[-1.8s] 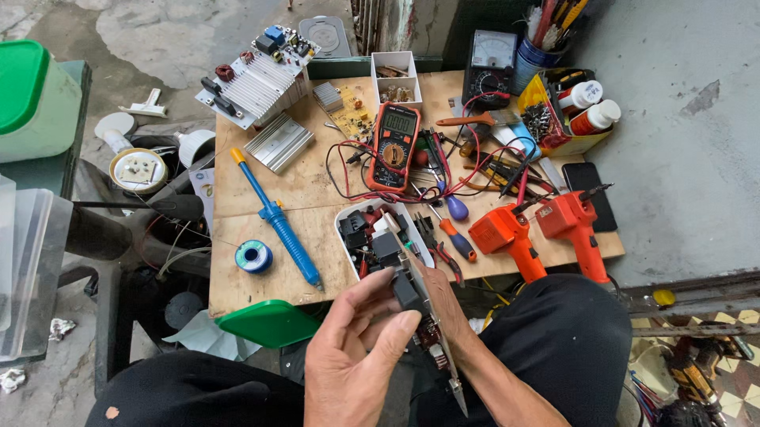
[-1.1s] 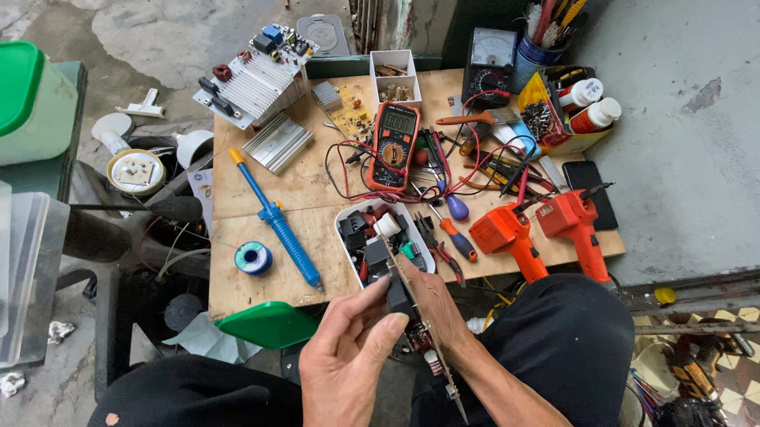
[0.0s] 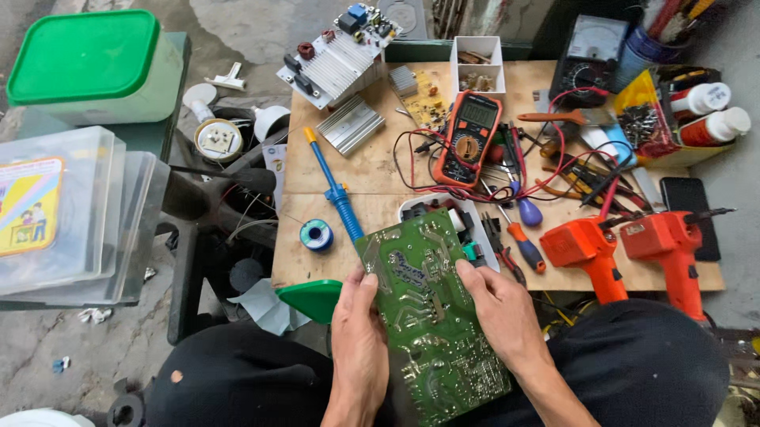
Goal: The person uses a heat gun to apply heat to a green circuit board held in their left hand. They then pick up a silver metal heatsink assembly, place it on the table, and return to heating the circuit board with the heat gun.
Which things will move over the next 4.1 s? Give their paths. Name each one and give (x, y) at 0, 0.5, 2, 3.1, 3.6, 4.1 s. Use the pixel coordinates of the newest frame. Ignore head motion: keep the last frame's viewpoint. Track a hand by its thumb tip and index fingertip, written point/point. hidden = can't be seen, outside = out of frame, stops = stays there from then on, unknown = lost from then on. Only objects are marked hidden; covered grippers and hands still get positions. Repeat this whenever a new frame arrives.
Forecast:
green circuit board: (432, 318) (428, 318) (432, 269) (429, 251) (426, 246) (426, 246)
orange soldering (heat) gun: (582, 248) (582, 248) (579, 248) (560, 44) (537, 56) (536, 59)
left hand: (372, 277)/(378, 251) (369, 269)/(370, 263) (394, 212)/(380, 213) (394, 213)/(384, 218) (395, 224)/(389, 220) (396, 226)/(388, 219)
right hand: (461, 265)/(490, 302) (448, 266)/(478, 298) (589, 273)/(595, 269) (529, 84)/(531, 85) (513, 91)/(515, 104) (512, 92)/(519, 106)

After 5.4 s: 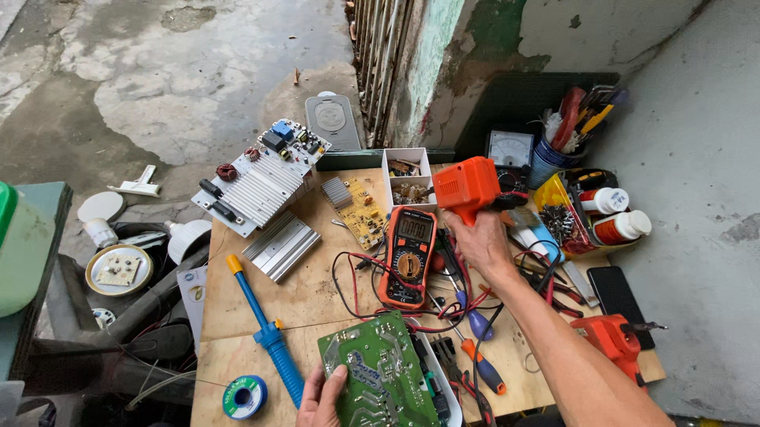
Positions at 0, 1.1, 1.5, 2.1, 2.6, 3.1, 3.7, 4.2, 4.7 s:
green circuit board: (378, 387) (386, 424) (388, 423) (389, 421) (388, 421) (386, 423) outside (405, 410) outside
orange soldering (heat) gun: (467, 190) (486, 301) (427, 371) (419, 371) (416, 371) (417, 370) (491, 366) (526, 391) (454, 387)
left hand: (342, 369)/(330, 355) (336, 368)/(324, 351) (344, 369)/(330, 348) (345, 365)/(332, 346) (345, 365)/(332, 347) (344, 367)/(330, 347) (358, 377)/(339, 359) (383, 384)/(359, 355) (352, 371)/(339, 351)
right hand: (446, 213)/(451, 226) (452, 333)/(453, 340) (404, 408)/outside (397, 406)/(401, 420) (393, 405)/outside (393, 405)/outside (449, 388)/(444, 393) (482, 408)/(478, 404) (419, 416)/outside

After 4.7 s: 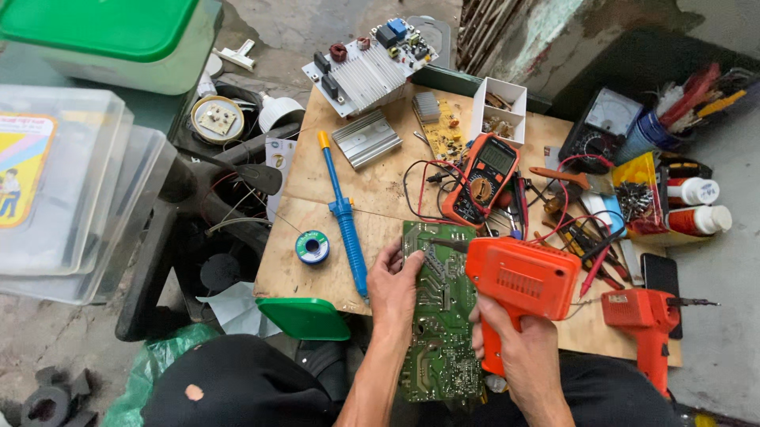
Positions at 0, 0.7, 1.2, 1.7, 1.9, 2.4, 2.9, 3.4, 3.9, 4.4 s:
orange soldering (heat) gun: (520, 282) (494, 279) stops
right hand: (481, 296)/(472, 319) (462, 297)/(459, 314) (460, 298)/(459, 314) (461, 297)/(458, 316) (461, 297)/(458, 315) (459, 295)/(459, 313) (460, 298)/(457, 316) (457, 301)/(457, 315) (458, 301)/(457, 319) (461, 294)/(454, 315)

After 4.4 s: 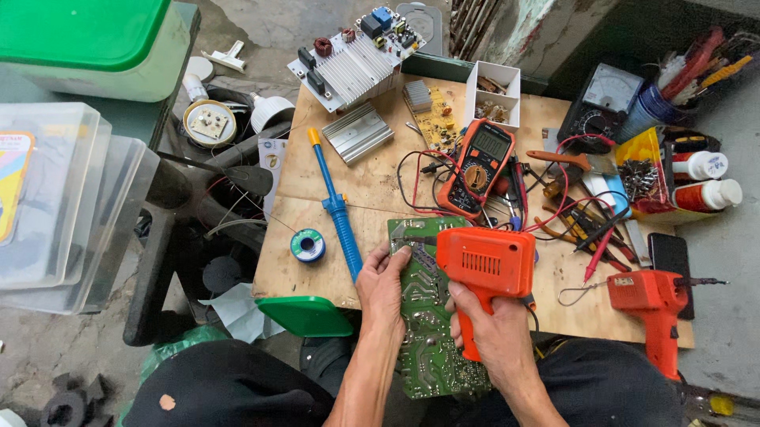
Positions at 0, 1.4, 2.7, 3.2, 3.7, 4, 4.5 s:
orange soldering (heat) gun: (484, 267) (488, 274) (487, 268) (476, 278) (466, 285) (471, 287) (473, 289)
right hand: (454, 285)/(450, 307) (458, 292)/(452, 314) (457, 286)/(452, 309) (445, 301)/(455, 312) (479, 316)/(439, 292) (439, 312)/(450, 292) (442, 310)/(451, 286)

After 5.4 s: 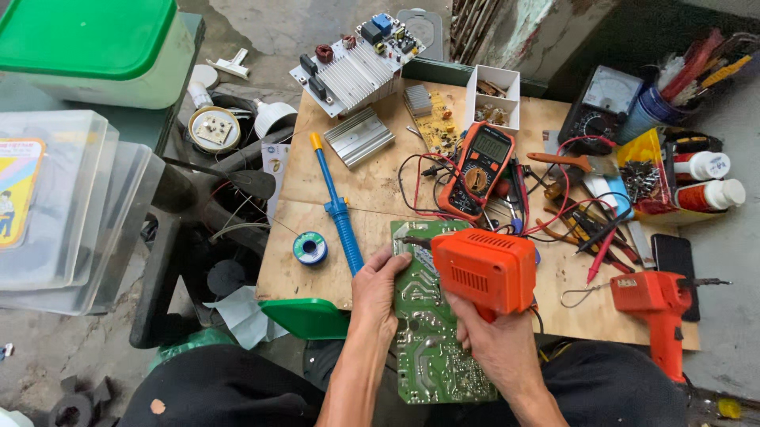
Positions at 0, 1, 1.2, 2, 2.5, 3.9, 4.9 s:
orange soldering (heat) gun: (484, 274) (581, 195) (569, 215) (557, 261) (511, 278) (502, 284) (497, 283)
left hand: (411, 256)/(407, 243) (409, 246)/(396, 239) stops
right hand: (448, 294)/(457, 319) (533, 213)/(533, 213) (527, 235)/(524, 239) (519, 281)/(507, 288) (478, 295)/(477, 307) (471, 300)/(469, 306) (466, 296)/(467, 301)

